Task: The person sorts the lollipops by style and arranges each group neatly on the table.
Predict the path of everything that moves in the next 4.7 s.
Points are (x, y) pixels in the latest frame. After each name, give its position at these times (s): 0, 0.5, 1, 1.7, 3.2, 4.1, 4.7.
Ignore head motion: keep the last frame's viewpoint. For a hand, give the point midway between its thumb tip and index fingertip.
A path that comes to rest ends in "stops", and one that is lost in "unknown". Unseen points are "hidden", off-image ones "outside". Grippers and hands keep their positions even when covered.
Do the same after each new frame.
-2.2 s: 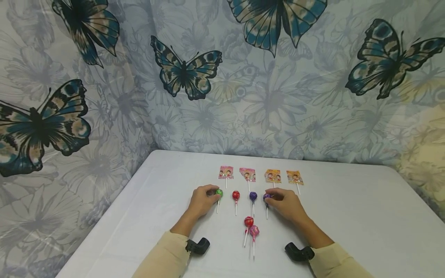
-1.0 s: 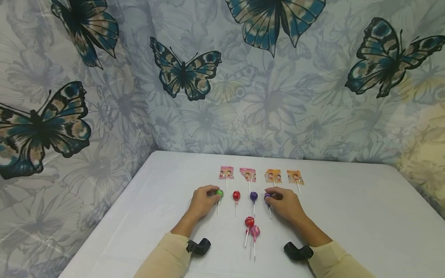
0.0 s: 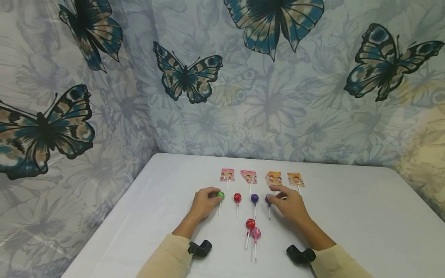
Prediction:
pink round lollipop: (256, 236) (256, 236) (256, 236) (256, 236) (255, 237) (260, 233) (263, 226)
right hand: (276, 192) (281, 191) (280, 202) (266, 219) (259, 237) (264, 230) (267, 223)

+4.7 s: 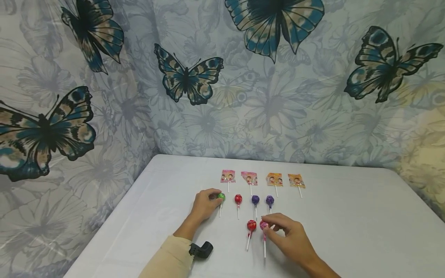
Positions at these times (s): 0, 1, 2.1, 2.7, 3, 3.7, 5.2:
pink round lollipop: (264, 228) (284, 206) stops
right hand: (268, 224) (289, 203) (292, 198) (288, 199) (289, 200) (289, 199) (301, 201)

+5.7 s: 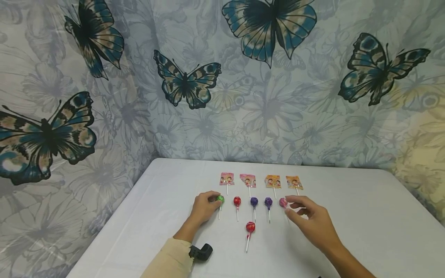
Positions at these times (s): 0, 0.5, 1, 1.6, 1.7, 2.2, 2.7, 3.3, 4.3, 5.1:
red round lollipop: (250, 229) (250, 229) (250, 229) (250, 229) (250, 228) (250, 229) (251, 232) (253, 228) (281, 210) (296, 199)
right hand: (292, 205) (278, 210) (259, 216) (255, 222) (254, 223) (254, 228) (253, 234) (257, 227) (285, 208) (300, 196)

